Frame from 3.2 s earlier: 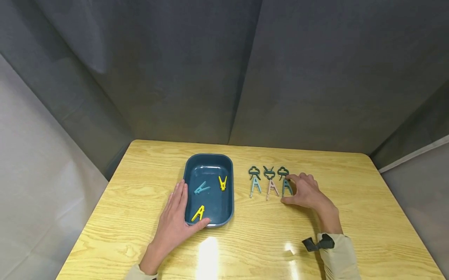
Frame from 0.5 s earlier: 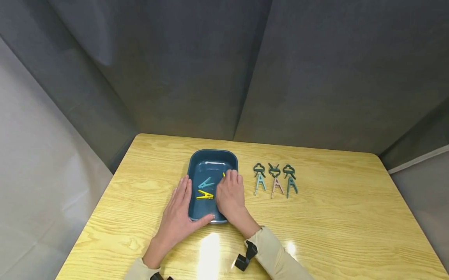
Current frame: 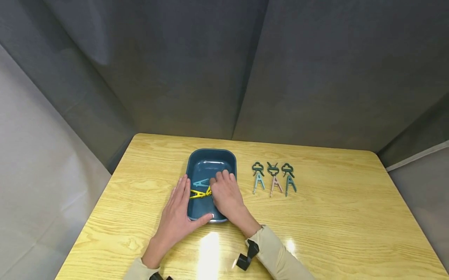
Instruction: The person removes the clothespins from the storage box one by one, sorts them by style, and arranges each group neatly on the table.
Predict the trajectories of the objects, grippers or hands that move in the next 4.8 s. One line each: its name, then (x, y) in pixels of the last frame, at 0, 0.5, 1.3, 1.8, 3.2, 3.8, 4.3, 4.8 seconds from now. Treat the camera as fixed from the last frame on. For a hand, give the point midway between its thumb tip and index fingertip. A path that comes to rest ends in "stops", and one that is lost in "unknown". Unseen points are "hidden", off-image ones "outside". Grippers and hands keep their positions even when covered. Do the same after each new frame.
small turquoise clothespin: (201, 184) (201, 184) (201, 184) (200, 183) (206, 186) (208, 189) (208, 193) (209, 195)
right hand: (223, 187) (224, 189) (222, 192) (215, 186) (219, 188) (220, 193) stops

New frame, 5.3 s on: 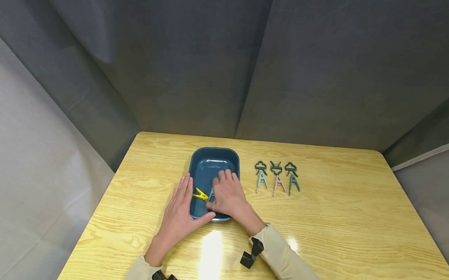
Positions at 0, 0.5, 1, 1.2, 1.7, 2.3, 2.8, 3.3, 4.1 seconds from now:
small turquoise clothespin: (212, 194) (212, 193) (212, 190) (212, 190) (211, 192) (214, 193) (216, 193) (225, 194) (237, 192)
right hand: (219, 195) (221, 194) (219, 193) (220, 194) (218, 192) (221, 191) (222, 192) (231, 193) (242, 190)

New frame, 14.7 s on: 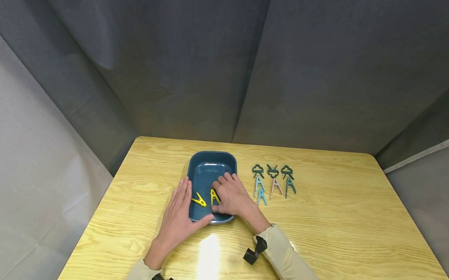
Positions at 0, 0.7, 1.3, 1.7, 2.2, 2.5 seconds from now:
yellow clothespin: (214, 197) (214, 196) (216, 195) (223, 192) (231, 193) (239, 195)
right hand: (220, 197) (219, 197) (220, 195) (228, 193) (236, 192) (243, 193)

